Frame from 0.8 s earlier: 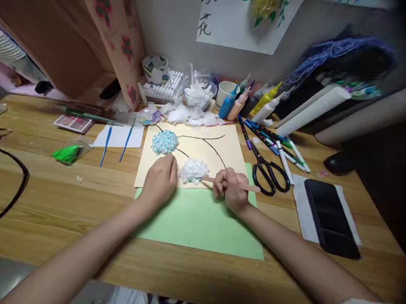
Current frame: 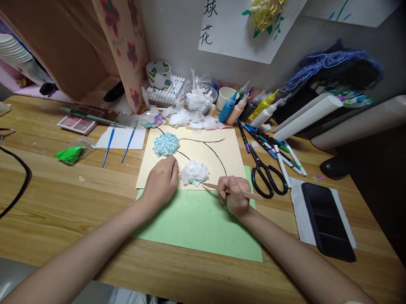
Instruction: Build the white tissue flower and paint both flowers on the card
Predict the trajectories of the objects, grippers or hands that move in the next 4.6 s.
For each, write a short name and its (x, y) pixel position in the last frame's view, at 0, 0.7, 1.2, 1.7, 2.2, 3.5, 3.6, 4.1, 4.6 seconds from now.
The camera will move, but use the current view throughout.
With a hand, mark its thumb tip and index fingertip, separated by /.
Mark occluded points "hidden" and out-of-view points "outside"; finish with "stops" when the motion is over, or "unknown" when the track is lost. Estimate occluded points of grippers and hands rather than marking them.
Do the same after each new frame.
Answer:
pointed wooden craft stick: (233, 191) (227, 189) (224, 188) (235, 183) (236, 182) (234, 196) (229, 198) (225, 191) (227, 182)
left hand: (177, 164)/(175, 173) (177, 164)/(176, 173) (177, 164)/(177, 173) (183, 137)/(182, 138) (187, 121)/(189, 127) (192, 182)/(192, 183) (192, 182)/(192, 183) (191, 178)/(189, 183) (181, 172)/(174, 185)
right hand: (230, 176)/(223, 201) (220, 175)/(215, 198) (215, 176)/(212, 195) (234, 169)/(221, 192) (236, 166)/(222, 189) (231, 184)/(224, 205) (221, 186)/(218, 205) (217, 179)/(214, 198) (220, 167)/(218, 190)

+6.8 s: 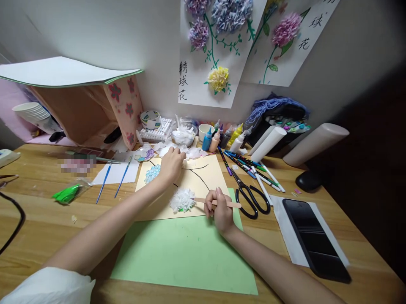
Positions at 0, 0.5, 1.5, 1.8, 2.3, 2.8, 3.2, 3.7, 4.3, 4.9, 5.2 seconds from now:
pointed wooden craft stick: (218, 203) (216, 204) (221, 207) (223, 207) (226, 205) (219, 203) (219, 201) (216, 198) (218, 206) (215, 197) (219, 202)
small white tissue piece: hidden (185, 160) (193, 202) (193, 209) (196, 209) (195, 206) hidden hidden hidden hidden hidden
left hand: (181, 162)/(185, 161) (183, 158)/(183, 159) (188, 201)/(190, 199) (184, 216)/(182, 223) (191, 213)/(192, 213) (193, 208)/(192, 209) (194, 229)/(186, 241) (194, 227)/(198, 216) stops
right hand: (217, 186)/(209, 209) (214, 188)/(213, 216) (214, 193)/(216, 218) (218, 192)/(219, 219) (223, 187)/(223, 215) (217, 188)/(214, 214) (215, 186)/(211, 210) (209, 184)/(210, 209) (211, 191)/(213, 217) (209, 182)/(209, 207) (212, 186)/(212, 212)

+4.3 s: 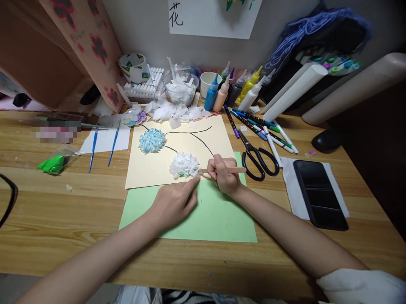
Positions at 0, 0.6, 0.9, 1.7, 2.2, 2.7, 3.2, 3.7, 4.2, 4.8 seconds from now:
pointed wooden craft stick: (222, 171) (218, 161) (223, 166) (221, 170) (218, 167) (219, 172) (217, 168) (218, 172) (225, 167) (224, 154)
left hand: (193, 192)/(199, 181) (194, 193)/(199, 180) (195, 192)/(200, 179) (194, 192)/(199, 180) (194, 192)/(200, 179) (194, 192)/(200, 179) (194, 192)/(200, 179) (194, 191)/(200, 179) (193, 192)/(199, 178) (169, 121)/(163, 122)
right hand: (215, 154)/(215, 182) (212, 145)/(211, 172) (215, 149)/(214, 176) (211, 157)/(213, 182) (208, 152)/(209, 177) (210, 159)/(210, 182) (209, 154)/(208, 178) (208, 159)/(207, 180) (219, 150)/(217, 177) (225, 137)/(221, 160)

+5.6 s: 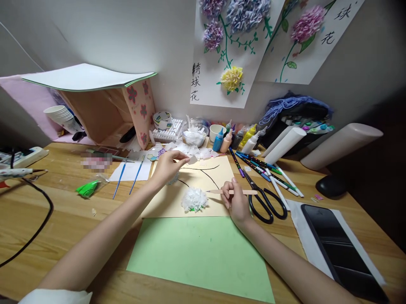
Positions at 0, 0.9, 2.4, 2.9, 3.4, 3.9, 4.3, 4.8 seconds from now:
pointed wooden craft stick: (232, 192) (232, 183) (229, 188) (229, 192) (231, 190) (242, 188) (239, 184) (234, 191)
small white tissue piece: (192, 160) (217, 183) (215, 183) (215, 186) (216, 186) (214, 181) stops
left hand: (190, 158)/(189, 160) (220, 177)/(217, 184) (217, 182)/(217, 183) (215, 184)/(213, 185) (215, 187)/(212, 188) (210, 184)/(209, 184) (210, 182)/(208, 181) (215, 180)/(214, 181)
right hand: (233, 177)/(227, 197) (220, 181)/(224, 179) (217, 185)/(220, 182) (218, 187)/(218, 185) (218, 185)/(220, 184) (229, 177)/(232, 177) (230, 177)/(233, 174) (219, 184)/(225, 181)

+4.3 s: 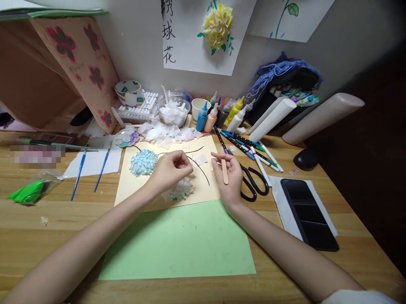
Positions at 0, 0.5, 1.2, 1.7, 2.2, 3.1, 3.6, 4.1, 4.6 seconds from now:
pointed wooden craft stick: (224, 168) (218, 176) (211, 164) (211, 168) (216, 168) (216, 169) (218, 168) (223, 166) (224, 165)
small white tissue piece: (197, 167) (198, 166) (198, 160) (200, 162) (204, 160) (204, 164) (205, 163) (205, 160) (205, 159)
left hand: (191, 169)/(189, 168) (197, 167)/(196, 167) (187, 156)/(190, 155) (200, 161)/(197, 164) (204, 160)/(203, 166) (200, 162)/(200, 162) (198, 161)/(200, 163) (196, 161)/(196, 163) (198, 157)/(197, 159)
right hand: (214, 160)/(218, 157) (202, 171)/(208, 166) (202, 165)/(206, 159) (203, 163)/(203, 162) (202, 165)/(207, 162) (204, 165)/(209, 163) (206, 163)/(211, 163) (209, 159)/(216, 160) (211, 158)/(217, 159)

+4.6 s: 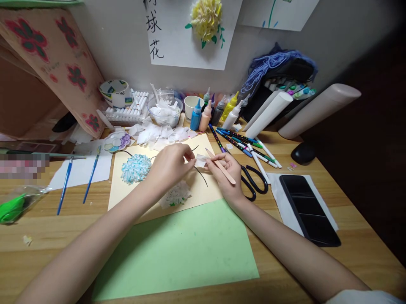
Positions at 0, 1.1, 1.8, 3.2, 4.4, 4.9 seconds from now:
pointed wooden craft stick: (221, 166) (220, 169) (220, 168) (220, 171) (228, 167) (221, 176)
left hand: (193, 159)/(192, 161) (199, 165)/(198, 165) (197, 163)/(197, 165) (202, 162)/(199, 167) (174, 147)/(174, 151) unknown
right hand: (207, 160)/(213, 160) (203, 164)/(210, 163) (204, 163)/(212, 161) (204, 165)/(213, 164) (212, 160)/(222, 160) (205, 167)/(215, 166)

